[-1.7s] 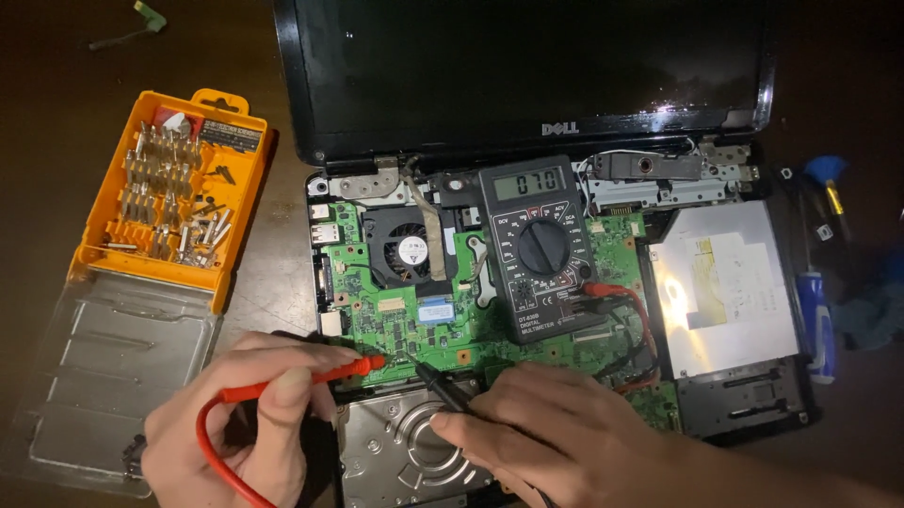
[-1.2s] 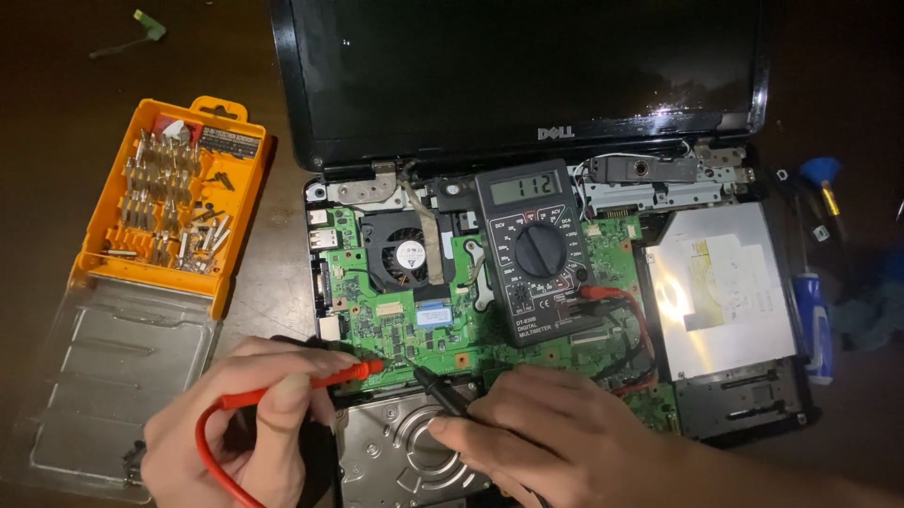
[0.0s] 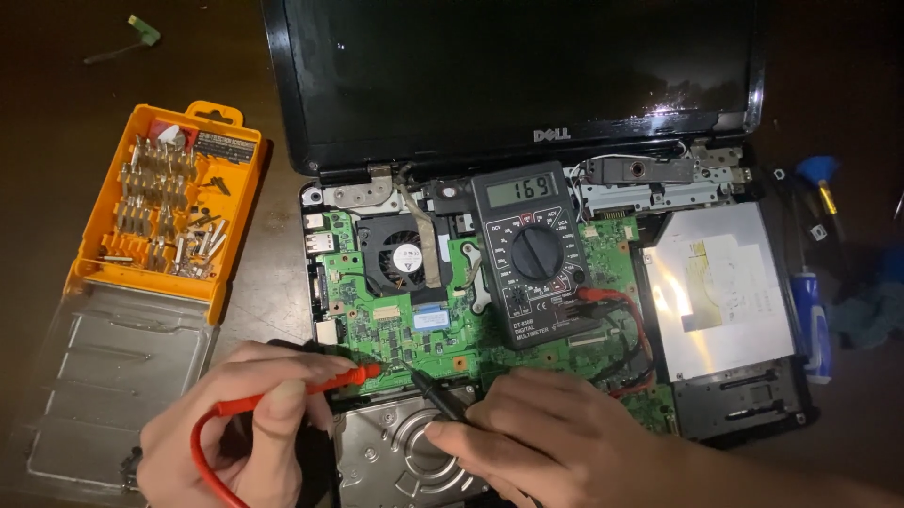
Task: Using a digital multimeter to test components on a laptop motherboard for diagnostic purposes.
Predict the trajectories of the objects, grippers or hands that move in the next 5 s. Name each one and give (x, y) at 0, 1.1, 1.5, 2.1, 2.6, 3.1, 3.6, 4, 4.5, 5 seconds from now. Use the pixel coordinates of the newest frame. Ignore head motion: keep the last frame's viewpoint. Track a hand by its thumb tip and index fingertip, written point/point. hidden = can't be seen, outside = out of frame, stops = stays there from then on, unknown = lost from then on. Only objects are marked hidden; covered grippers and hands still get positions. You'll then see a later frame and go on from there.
left hand: (299, 365)/(330, 378) (298, 365)/(327, 378) (299, 366)/(330, 378) (293, 365)/(328, 378) (295, 365)/(330, 380) (293, 365)/(328, 383) (294, 365)/(327, 383) (294, 364)/(327, 385) (291, 363)/(325, 386) (280, 368)/(318, 382)
right hand: (456, 462)/(434, 428) (451, 460)/(433, 438) (453, 471)/(432, 440) (453, 471)/(432, 429) (453, 487)/(432, 430) (458, 484)/(432, 432) (460, 496)/(431, 433) (458, 485)/(433, 434) (456, 476)/(433, 434) (457, 491)/(434, 427)

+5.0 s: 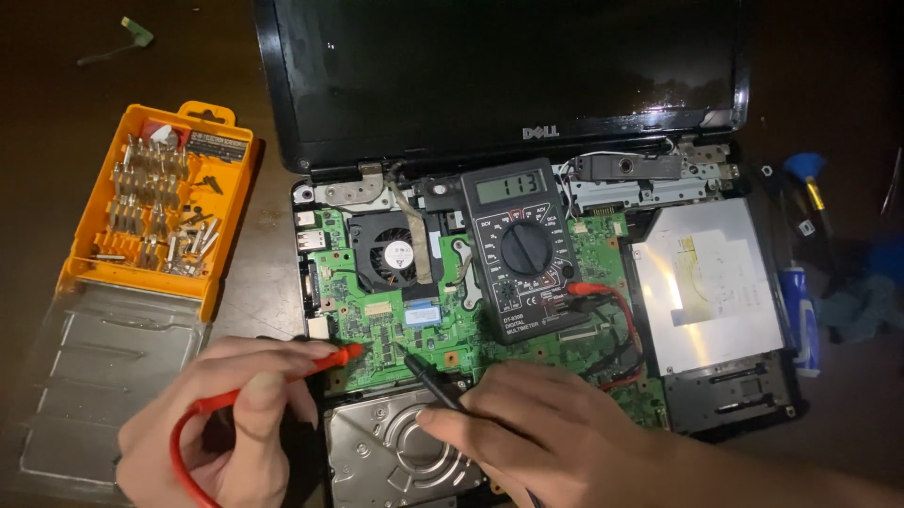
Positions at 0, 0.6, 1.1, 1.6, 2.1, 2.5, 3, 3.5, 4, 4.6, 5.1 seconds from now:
left hand: (268, 358)/(307, 374) (280, 361)/(314, 382) (283, 361)/(316, 379) (283, 360)/(318, 387) (282, 359)/(316, 384) (283, 359)/(318, 386) (281, 362)/(316, 390) (270, 364)/(318, 382) stops
right hand: (446, 482)/(423, 418) outside/(418, 414) (448, 492)/(418, 421) (449, 499)/(416, 422) (446, 493)/(415, 420) (447, 490)/(415, 422) (447, 500)/(417, 420) outside/(414, 404) (448, 502)/(411, 407) (437, 490)/(413, 406) (435, 481)/(413, 406)

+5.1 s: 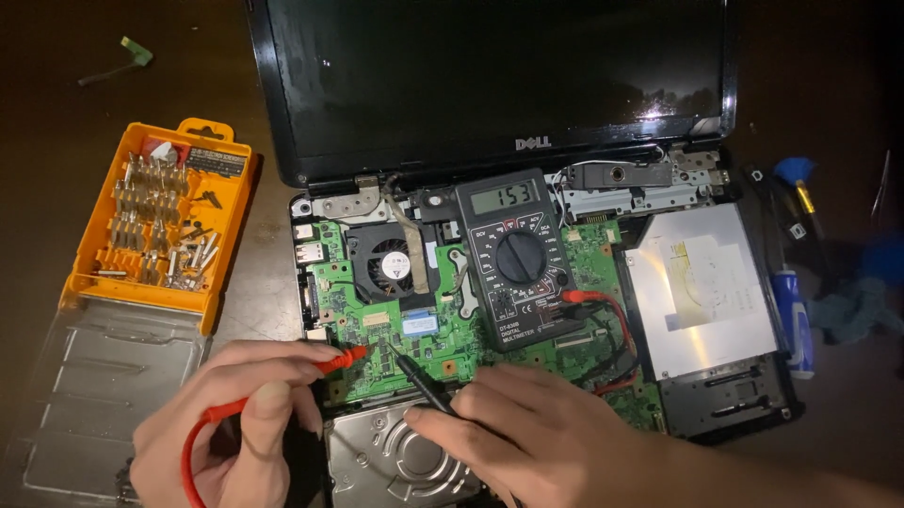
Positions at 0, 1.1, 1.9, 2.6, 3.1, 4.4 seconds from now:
right hand: (433, 487)/(411, 413) outside/(410, 413) (438, 505)/(411, 414) (434, 501)/(410, 413) outside/(406, 390) outside/(409, 389)

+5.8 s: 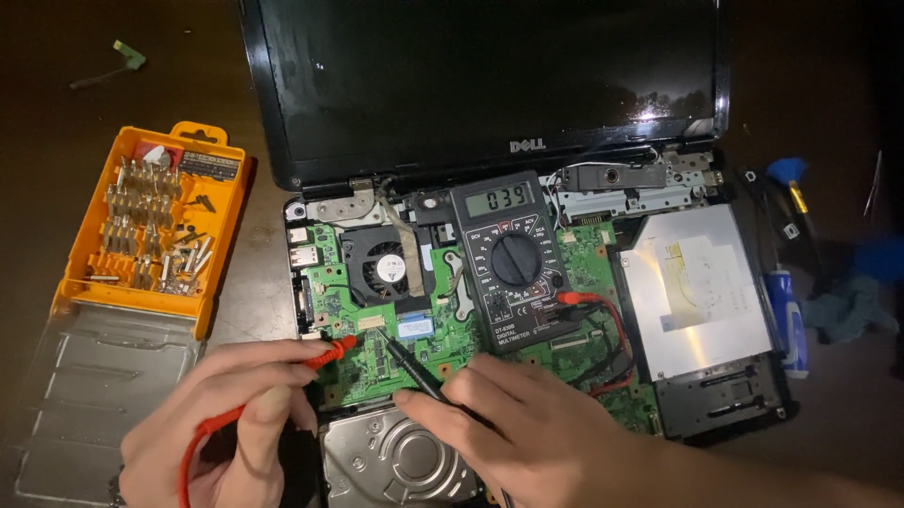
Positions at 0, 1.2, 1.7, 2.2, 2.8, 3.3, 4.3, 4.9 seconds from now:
red multimeter probe: (281, 384) (278, 386) (260, 394) (263, 394) (269, 403) stops
black multimeter probe: (431, 385) (430, 386) (415, 395) stops
left hand: (273, 377)/(319, 388) (271, 374)/(317, 386) (249, 380)/(295, 391) (253, 376)/(300, 386) (274, 389)/(314, 400) (271, 381)/(316, 399) stops
right hand: outside/(403, 394) (433, 506)/(403, 397) (415, 484)/(389, 409) (417, 470)/(389, 404) outside/(390, 401) (420, 496)/(391, 404) outside/(391, 402) outside/(390, 404)

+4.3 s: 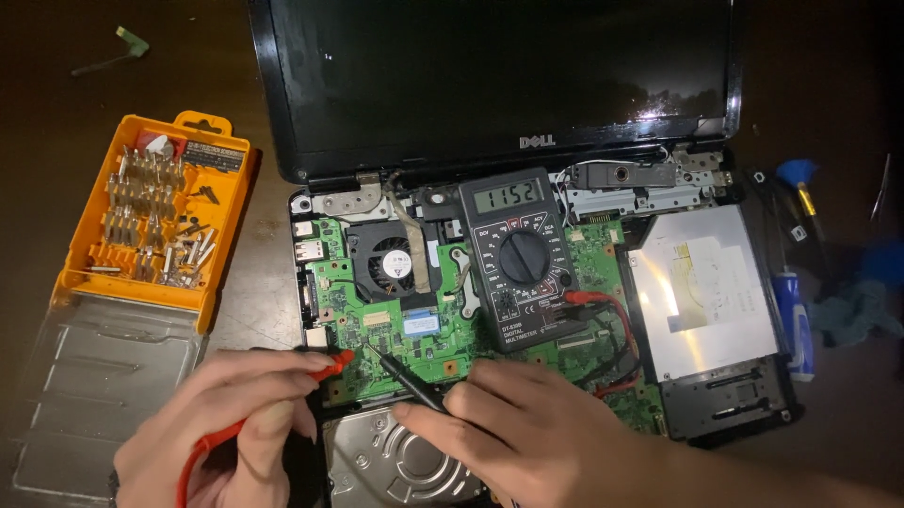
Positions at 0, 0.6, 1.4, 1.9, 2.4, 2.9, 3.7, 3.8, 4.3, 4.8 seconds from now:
red multimeter probe: (278, 401) (278, 400) (278, 402) (269, 384) (266, 376) (268, 375) (256, 357) (256, 358) (237, 394) (244, 387)
black multimeter probe: (427, 394) (427, 393) (426, 394) (426, 394) (426, 393) (426, 392) (425, 396) (425, 397) (422, 416) (413, 419)
left hand: (280, 384)/(324, 396) (280, 379)/(326, 393) (280, 381)/(321, 398) (258, 383)/(308, 379) (249, 352)/(288, 381) (251, 352)/(291, 378) (233, 322)/(277, 358) (233, 322)/(277, 356) (206, 349)/(264, 383) (219, 345)/(269, 376)
right hand: outside/(399, 401) outside/(398, 404) (427, 504)/(400, 403) outside/(399, 402) outside/(400, 402) outside/(399, 402) (435, 458)/(399, 406) (434, 458)/(398, 408) (425, 458)/(399, 432) outside/(393, 438)

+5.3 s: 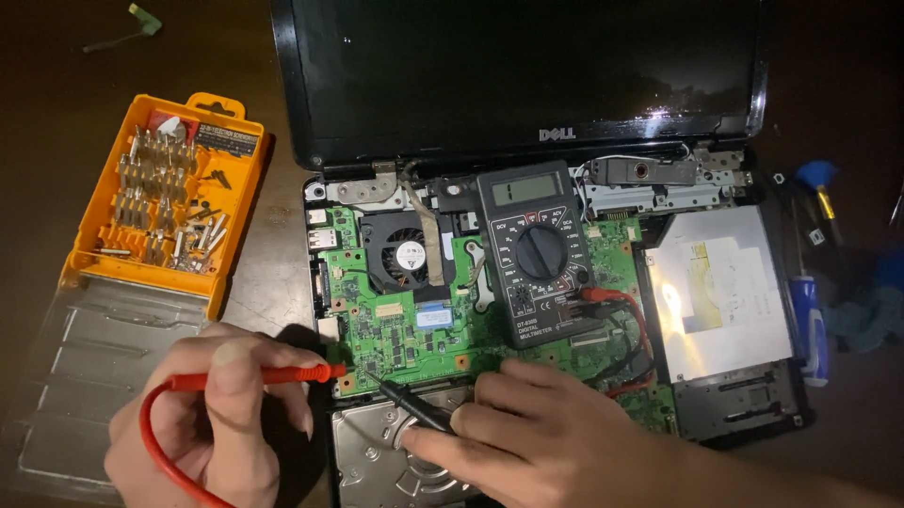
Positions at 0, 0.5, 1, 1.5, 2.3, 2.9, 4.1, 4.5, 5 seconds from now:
left hand: (243, 333)/(289, 370) (245, 339)/(291, 368) (234, 345)/(288, 372) (237, 352)/(292, 372) (237, 346)/(296, 370) (238, 347)/(298, 375) (216, 374)/(268, 335) (238, 373)/(286, 339) (245, 372)/(295, 355)

